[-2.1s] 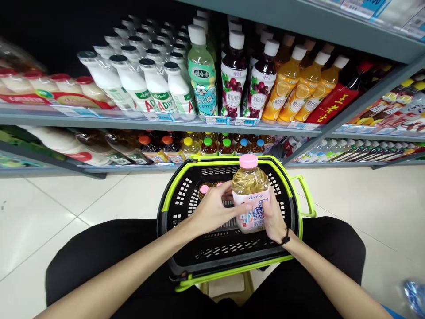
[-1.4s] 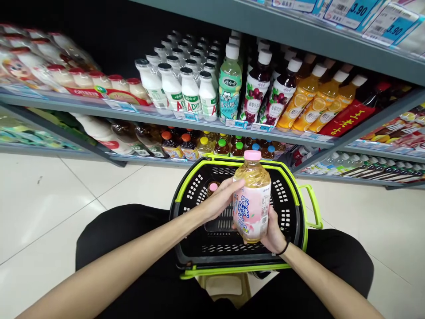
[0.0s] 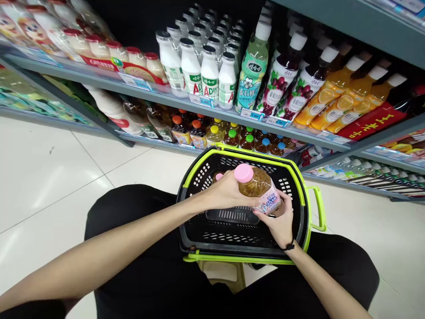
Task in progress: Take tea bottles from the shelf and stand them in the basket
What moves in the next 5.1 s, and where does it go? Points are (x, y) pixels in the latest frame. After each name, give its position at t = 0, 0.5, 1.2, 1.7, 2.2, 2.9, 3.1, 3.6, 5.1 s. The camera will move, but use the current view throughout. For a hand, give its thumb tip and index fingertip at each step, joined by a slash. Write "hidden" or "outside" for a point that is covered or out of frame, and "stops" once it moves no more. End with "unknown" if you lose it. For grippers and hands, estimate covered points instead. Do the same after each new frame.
pink-capped peach tea bottle: (258, 189) (258, 190) (255, 192) (258, 200) (262, 198) (255, 193) (258, 192) (256, 202) (257, 191)
left hand: (262, 204)/(264, 177) (260, 208)/(265, 171) (260, 195)/(265, 174) (260, 180)/(265, 166) (248, 166)/(254, 168) (242, 156)/(248, 162) (243, 155)/(247, 162) (232, 154)/(245, 165) (258, 198)/(260, 180)
right hand: (255, 211)/(275, 192) (256, 212)/(278, 190) (258, 215)/(267, 194) (275, 209)/(256, 202) (280, 205)/(265, 205) (271, 220)/(274, 196) (265, 222)/(283, 196) (258, 231)/(279, 217) unknown

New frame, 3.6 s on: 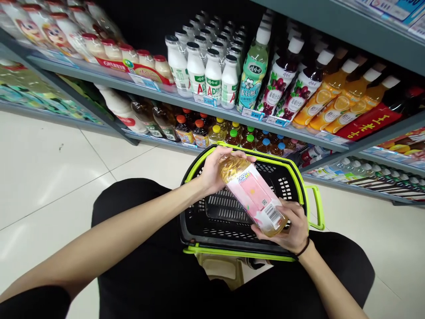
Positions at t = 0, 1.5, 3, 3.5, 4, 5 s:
pink-capped peach tea bottle: (254, 194) (257, 189) (245, 182) (245, 182) (245, 182) hidden
pink-capped peach tea bottle: hidden (296, 154) hidden hidden hidden (298, 170)
left hand: (232, 148)/(244, 159) (257, 196)/(260, 179) unknown

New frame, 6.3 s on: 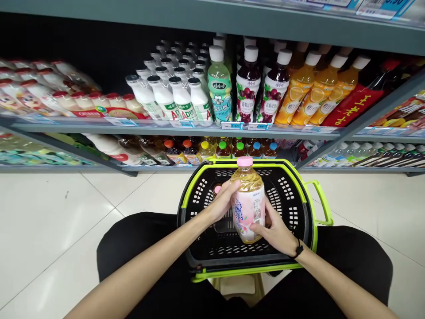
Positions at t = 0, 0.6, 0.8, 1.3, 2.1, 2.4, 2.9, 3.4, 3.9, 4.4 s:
pink-capped peach tea bottle: (248, 201) (235, 212) (241, 212) (241, 210) (243, 211) (241, 210) (241, 211) (249, 219) (243, 206) (246, 209)
left hand: (240, 180)/(251, 183) (226, 179)/(246, 186) (232, 184)/(249, 179) (251, 201)/(244, 181) (245, 217)/(251, 178) (243, 218)/(251, 179) (243, 225)/(255, 183) (242, 199)/(250, 172) (240, 183)/(241, 172) (241, 183)/(240, 175)
right hand: (250, 224)/(254, 189) (243, 237)/(251, 198) (253, 234)/(254, 207) (250, 223)/(253, 202) (254, 225)/(253, 212) (251, 226)/(252, 209) (251, 229)/(253, 210) (268, 210)/(240, 230) (263, 208)/(243, 214) (266, 210)/(250, 213)

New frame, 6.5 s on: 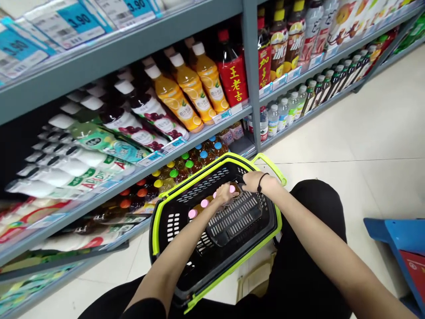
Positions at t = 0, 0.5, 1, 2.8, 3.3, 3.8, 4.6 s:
pink-capped peach tea bottle: hidden hidden hidden hidden (239, 139) (227, 161) (182, 237)
left hand: (239, 193)/(232, 186) (235, 190)/(230, 185) (202, 232)/(203, 231) (191, 250)/(195, 238) (191, 248)/(193, 241) (186, 247)/(191, 245) (180, 236)/(177, 214)

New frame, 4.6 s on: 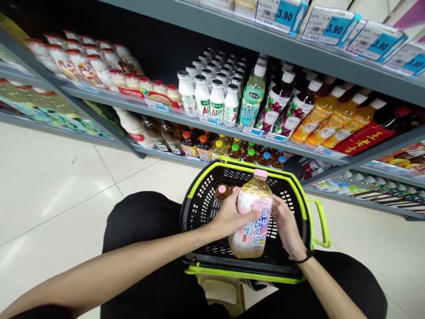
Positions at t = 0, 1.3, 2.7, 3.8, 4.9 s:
pink-capped peach tea bottle: (252, 216) (253, 209) (253, 209) (245, 213) (224, 216)
left hand: (260, 216)/(254, 193) (260, 216)/(257, 191) (260, 215)/(256, 191) (247, 213)/(243, 206) (223, 216)/(219, 211)
right hand: (282, 201)/(271, 194) (248, 228)/(251, 213) (249, 228)/(250, 214) (245, 237)/(251, 217) (252, 238)/(251, 232)

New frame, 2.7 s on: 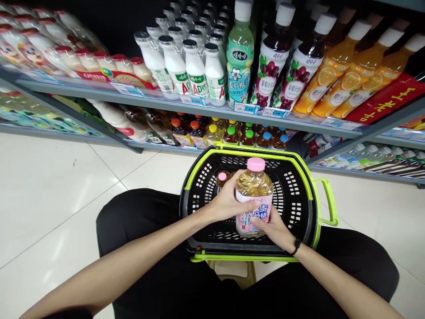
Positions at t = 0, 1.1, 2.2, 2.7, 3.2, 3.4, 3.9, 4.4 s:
pink-capped peach tea bottle: (253, 198) (246, 201) (228, 203) (222, 199) stops
left hand: (260, 206)/(256, 178) (247, 203)/(242, 195) (227, 203)/(222, 198) (221, 199)/(216, 194) (224, 198)/(215, 197) (224, 197)/(216, 193) (225, 199)/(219, 193) (224, 201)/(221, 196)
right hand: (250, 218)/(251, 202) (248, 225)/(254, 203) (258, 223)/(256, 217) (258, 224)/(256, 218) (262, 219)/(259, 215) (259, 221)/(258, 216) (259, 222)/(259, 216) (259, 216)/(260, 212)

